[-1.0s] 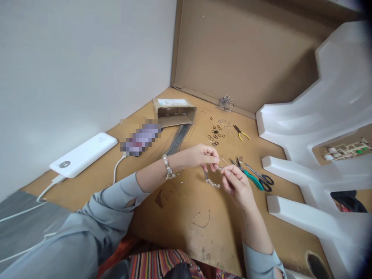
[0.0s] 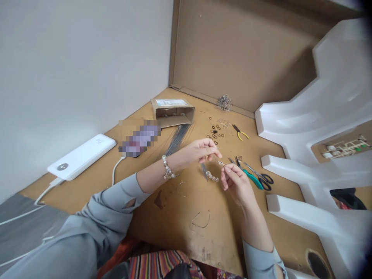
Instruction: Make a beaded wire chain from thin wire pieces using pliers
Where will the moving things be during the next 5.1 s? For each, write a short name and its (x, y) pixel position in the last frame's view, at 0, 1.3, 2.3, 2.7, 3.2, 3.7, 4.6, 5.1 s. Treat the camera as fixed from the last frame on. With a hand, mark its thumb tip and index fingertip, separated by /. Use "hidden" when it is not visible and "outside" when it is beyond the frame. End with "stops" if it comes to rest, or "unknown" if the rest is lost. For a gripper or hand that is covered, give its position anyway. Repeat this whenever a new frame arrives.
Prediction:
beaded wire chain: (212, 177) (210, 178) (208, 179) (208, 176) (207, 176) (203, 178) (198, 173) (198, 172)
green-handled needle-nose pliers: (246, 172) (246, 172) (246, 172) (246, 172) (246, 172) (239, 172) (227, 178) (226, 182)
left hand: (218, 151)/(216, 154) (212, 168)/(210, 174) (218, 166)/(215, 167) (214, 163)/(213, 164) (214, 164)/(213, 166) (215, 167)/(211, 169) (213, 160)/(209, 162) (212, 159)/(209, 161)
right hand: (226, 167)/(223, 171) (216, 174)/(216, 173) (219, 171)/(218, 172) (217, 171)/(218, 172) (215, 171)/(215, 172) (231, 177)/(237, 168) (227, 188)/(226, 184) (226, 193)/(225, 192)

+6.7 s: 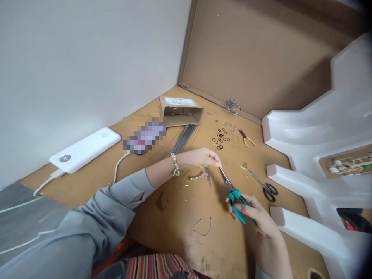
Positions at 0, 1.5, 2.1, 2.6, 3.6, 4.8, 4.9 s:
beaded wire chain: (200, 177) (203, 181) (200, 180) (202, 183) (220, 197) (211, 188) (211, 188)
green-handled needle-nose pliers: (235, 195) (240, 181) (245, 183) stops
left hand: (223, 166)/(219, 168) (228, 173)/(223, 173) (229, 165)/(223, 166) (226, 154)/(221, 157) (218, 174)/(220, 179) (229, 164)/(226, 168) (230, 165)/(227, 169)
right hand: (235, 206)/(229, 202) (232, 182)/(235, 172) (210, 192)/(208, 178) (208, 189)/(206, 183) (223, 182)/(225, 183) (224, 185)/(222, 177) (223, 185)/(221, 177)

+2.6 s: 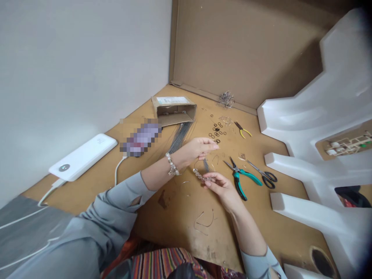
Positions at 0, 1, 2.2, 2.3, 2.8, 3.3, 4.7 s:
beaded wire chain: (201, 177) (219, 188) (210, 181) (209, 181) (211, 176) (210, 175) (200, 162)
green-handled needle-nose pliers: (238, 173) (238, 173) (238, 173) (238, 173) (239, 174) (248, 172) (230, 175)
left hand: (221, 147)/(217, 150) (215, 167)/(218, 172) (224, 156)/(222, 161) (226, 157)/(223, 161) (223, 153)/(219, 157) (224, 151)/(219, 155) (216, 138)/(211, 144)
right hand: (207, 182)/(204, 177) (221, 174)/(223, 175) (222, 176)/(220, 170) (221, 177)/(219, 170) (238, 186)/(247, 171) (245, 182)/(241, 172) (233, 184)/(228, 174)

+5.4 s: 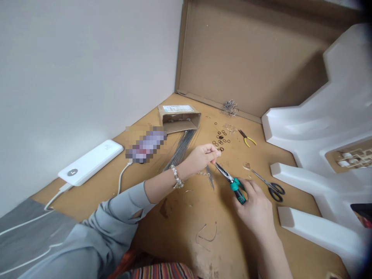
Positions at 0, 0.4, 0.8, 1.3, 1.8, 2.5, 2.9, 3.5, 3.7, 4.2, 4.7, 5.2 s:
beaded wire chain: (205, 172) (207, 172) (207, 172) (208, 171) (208, 172) (212, 174) stops
right hand: (238, 193)/(237, 180) (238, 193)/(237, 180) (238, 195)/(235, 181) (238, 195)/(235, 182) (237, 195)/(234, 183) (238, 196)/(233, 189) (233, 196)/(229, 193) (236, 197)/(233, 184) (238, 196)/(235, 182) stops

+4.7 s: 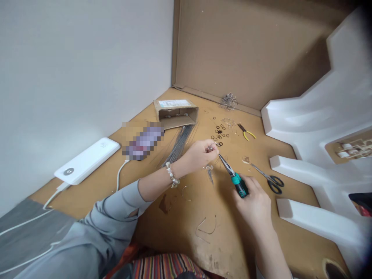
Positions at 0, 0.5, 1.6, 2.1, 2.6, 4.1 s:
beaded wire chain: (209, 167) (209, 167) (218, 163) (218, 162) (215, 161) (218, 191)
green-handled needle-nose pliers: (236, 179) (235, 180) (241, 178) (242, 178) (238, 178) (251, 180)
left hand: (219, 153)/(216, 156) (218, 152)/(216, 156) (222, 150)/(223, 145) (220, 143)/(218, 143) (216, 144)/(217, 145) (228, 185)/(228, 184)

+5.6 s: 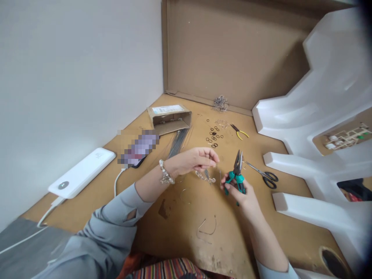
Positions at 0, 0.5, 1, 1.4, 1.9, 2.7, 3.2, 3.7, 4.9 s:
beaded wire chain: (205, 177) (214, 183) (213, 190) (215, 178) (208, 170) (210, 175) (207, 180) (214, 173) (215, 170)
green-handled needle-nose pliers: (236, 177) (241, 180) (249, 179) (238, 177) (237, 180) (231, 183) (233, 183) (237, 182) (240, 178)
left hand: (216, 165)/(217, 162) (225, 169)/(222, 167) (229, 178)/(225, 179) (224, 167)/(222, 170) (213, 153)/(216, 156) (215, 149)/(225, 171) (214, 149)/(226, 174) (221, 157)/(224, 164) (220, 157)/(218, 159)
right hand: (226, 184)/(226, 179) (229, 182)/(230, 180) (236, 180)/(236, 177) (232, 180)/(230, 179) (234, 185)/(232, 176) (235, 188)/(231, 176) (236, 187)/(233, 176) (239, 188)/(235, 178) (241, 182)/(243, 171)

